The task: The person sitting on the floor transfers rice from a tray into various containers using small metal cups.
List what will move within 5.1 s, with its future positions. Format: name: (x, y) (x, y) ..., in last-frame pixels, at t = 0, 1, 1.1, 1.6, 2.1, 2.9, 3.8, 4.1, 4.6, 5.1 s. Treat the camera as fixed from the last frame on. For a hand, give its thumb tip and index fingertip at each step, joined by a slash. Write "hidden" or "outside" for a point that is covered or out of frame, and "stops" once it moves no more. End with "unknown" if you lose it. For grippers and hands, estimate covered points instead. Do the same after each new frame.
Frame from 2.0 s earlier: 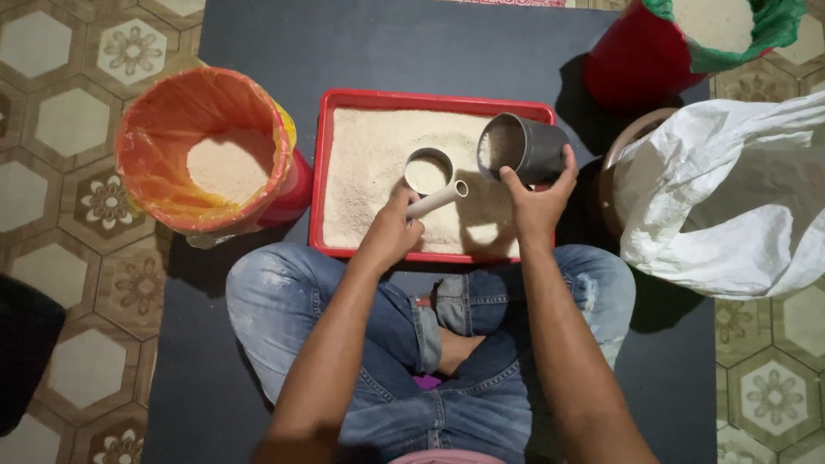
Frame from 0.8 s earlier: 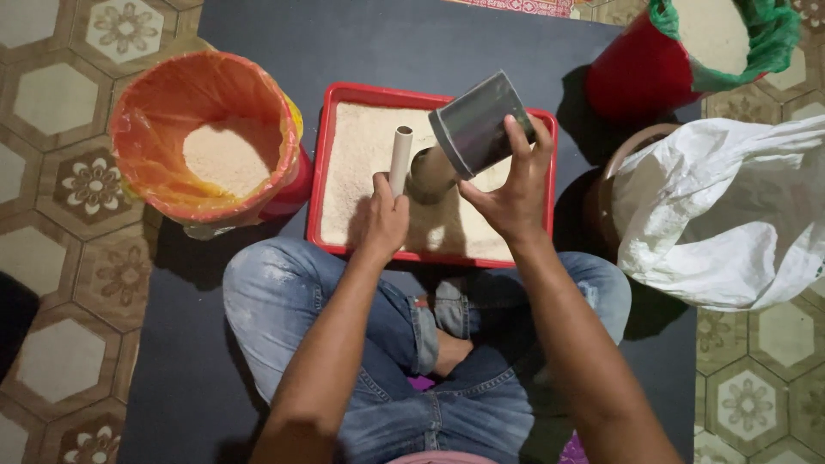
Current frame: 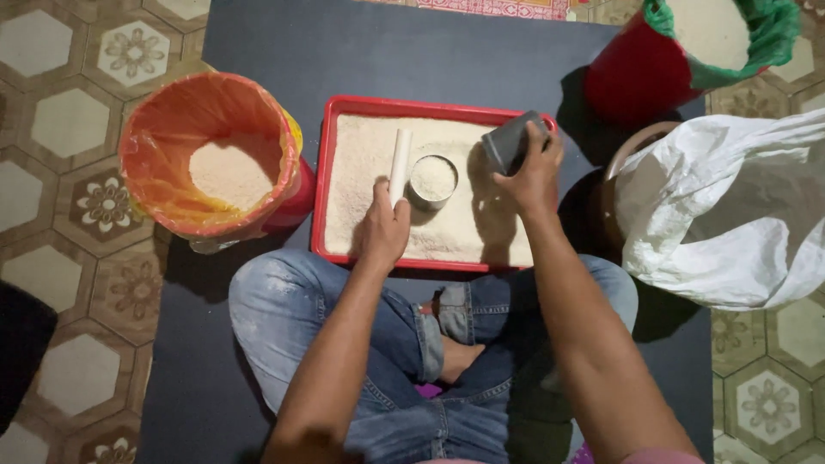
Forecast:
large metal cup: (514, 143) (482, 132) (474, 132) (503, 158) (491, 200) (482, 200) (510, 190) (524, 190) (513, 210) (515, 208)
short white plastic pipe: (400, 166) (396, 164) (396, 164) (393, 162) (403, 164) (433, 172) (429, 162) (424, 167) (458, 198) (452, 234)
left hand: (404, 202)/(392, 184) (400, 198)/(390, 180) (400, 197)/(389, 178) (399, 191)/(383, 166) (404, 191)/(393, 163) (421, 198)/(418, 170) (418, 192)/(412, 162) (416, 194)/(408, 166) (437, 220)/(442, 193) (423, 247)/(430, 228)
right hand: (495, 179)/(529, 124) (469, 184)/(508, 106) (464, 187)/(496, 110) (482, 208)/(526, 141) (477, 238)/(506, 179) (472, 239)/(493, 178) (491, 226)/(525, 169) (496, 222)/(557, 167) (487, 219)/(528, 195) (491, 217)/(533, 190)

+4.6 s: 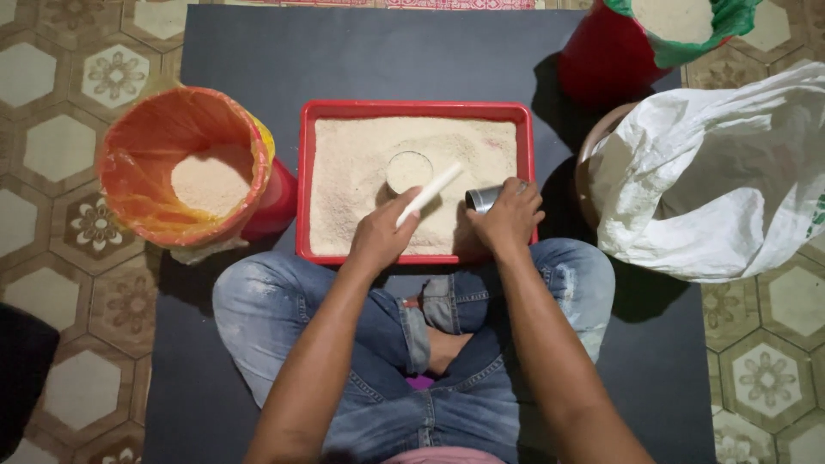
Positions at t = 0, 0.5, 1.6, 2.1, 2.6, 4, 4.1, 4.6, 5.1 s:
large metal cup: (494, 201) (496, 199) (495, 199) (496, 197) (495, 197) (507, 181) (509, 170) (446, 177) (478, 176)
small metal cup: (409, 177) (409, 177) (388, 160) (206, 121) (186, 143) (379, 198) (380, 205) (394, 194) (415, 176)
short white plastic pipe: (429, 193) (429, 229) (420, 249) stops
left hand: (415, 216)/(419, 190) (405, 244)/(412, 225) (419, 168)/(364, 137) (191, 106)/(134, 121) (145, 147)/(148, 133) (390, 204)/(345, 183) (412, 217)/(355, 178) (418, 212)/(367, 175) (427, 191)/(388, 168)
right hand: (470, 212)/(507, 185) (473, 210)/(513, 180) (469, 208)/(509, 182) (472, 209)/(512, 179) (472, 210)/(510, 179) (480, 187)/(532, 163) (484, 177)/(535, 151) (429, 205)/(456, 155) (486, 167)/(513, 164)

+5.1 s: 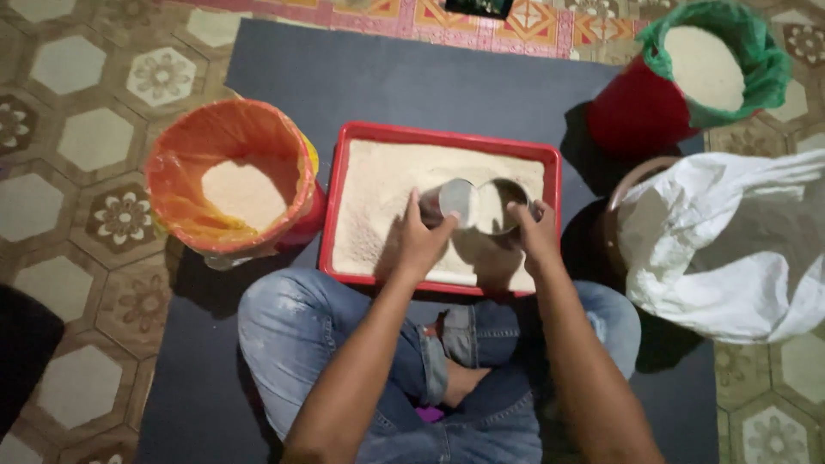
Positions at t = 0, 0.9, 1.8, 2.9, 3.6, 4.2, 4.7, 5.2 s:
large metal cup: (504, 209) (543, 191) (520, 188) (518, 185) (514, 182) (544, 182) (527, 215) (530, 203)
short white plastic pipe: (442, 277) (442, 277) (442, 277) (442, 277) (442, 277) (442, 275) (469, 272) (463, 249)
left hand: (459, 219)/(419, 193) (454, 230)/(471, 198) (447, 257)/(450, 216) (448, 256)/(455, 223) (441, 271)/(433, 260) (427, 284)/(430, 263) (449, 287)/(451, 266) (442, 270)/(452, 248)
right hand: (514, 201)/(539, 200) (550, 193)/(556, 196) (519, 198)/(549, 190) (483, 216)/(567, 181) (475, 219)/(561, 181) (497, 210)/(583, 181) (495, 236)/(534, 212) (528, 203)/(560, 203)

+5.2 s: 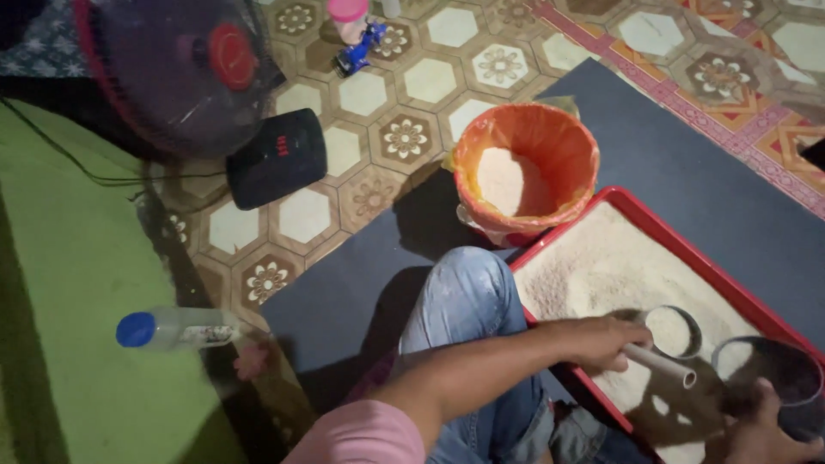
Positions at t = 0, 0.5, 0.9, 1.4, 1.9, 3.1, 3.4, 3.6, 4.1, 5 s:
large metal cup: (770, 382) (789, 375) (787, 368) (794, 358) (781, 353) (775, 354) (788, 360) (758, 339) (815, 400) (750, 422)
short white plastic pipe: (656, 361) (682, 333) (686, 314) (668, 340) (663, 340) (671, 331) (671, 313) (652, 292) (675, 298) (711, 327)
left hand: (615, 360)/(641, 351) (647, 343)/(661, 319) (649, 332)/(669, 307) (631, 343)/(656, 326) (633, 333)/(647, 330) (656, 342)/(653, 325) (656, 331)/(645, 313) (631, 318)/(630, 295) (649, 319)/(657, 291) (649, 328)/(688, 313)
right hand: (768, 380)/(814, 413) (774, 373)/outside (762, 370)/outside (721, 357)/outside (709, 354)/outside (715, 352)/outside (694, 345)/outside (673, 344)/(820, 372) (732, 371)/outside (697, 426)/outside

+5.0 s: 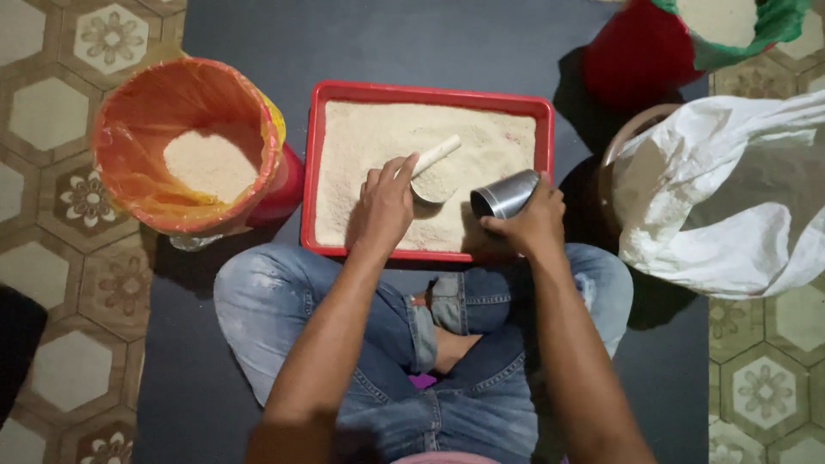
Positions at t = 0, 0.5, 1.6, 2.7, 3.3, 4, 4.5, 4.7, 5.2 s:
small metal cup: (433, 183) (433, 183) (433, 183) (434, 175) (247, 115) (210, 128) (230, 124) (294, 124) (392, 185)
short white plastic pipe: (429, 157) (434, 182) (436, 213) (432, 244) stops
left hand: (405, 190)/(417, 158) (398, 202)/(417, 178) (399, 222)/(422, 199) (458, 195)/(418, 145) (247, 91)/(176, 95) (180, 116)/(144, 134) (221, 113)/(160, 108) (300, 109)/(232, 97) (397, 166)/(356, 171)
right hand: (483, 227)/(547, 172) (480, 215)/(542, 165) (478, 210)/(539, 164) (478, 210)/(540, 165) (478, 210)/(539, 167) (482, 208)/(542, 167) stops

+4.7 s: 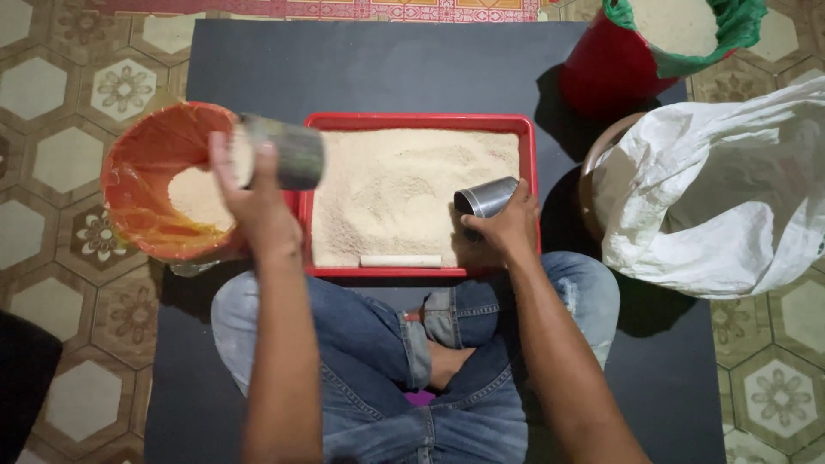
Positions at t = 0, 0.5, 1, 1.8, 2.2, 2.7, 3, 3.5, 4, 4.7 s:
large metal cup: (487, 198) (487, 197) (504, 147) (483, 195) (489, 181) (501, 171) (502, 167) (489, 167) (479, 158) (476, 145)
small metal cup: (277, 153) (379, 206) (387, 214) (420, 194) (381, 196) (422, 185) (429, 194) stops
left hand: (278, 139)/(216, 132) (380, 188)/(344, 194) (410, 239)/(360, 193) (430, 207)/(396, 198) (403, 228)/(360, 189) (429, 212)/(434, 197) (429, 234)/(442, 202) (417, 243)/(424, 208) (416, 234)/(417, 211) (416, 229)/(411, 214)
right hand: (464, 221)/(520, 182) (464, 219)/(523, 180) (475, 175)/(535, 127) (475, 202)/(493, 199) (486, 186)/(506, 187) (493, 179)/(528, 177) (483, 174)/(542, 162) (466, 190)/(538, 157) (449, 191)/(527, 142) (449, 186)/(526, 124)

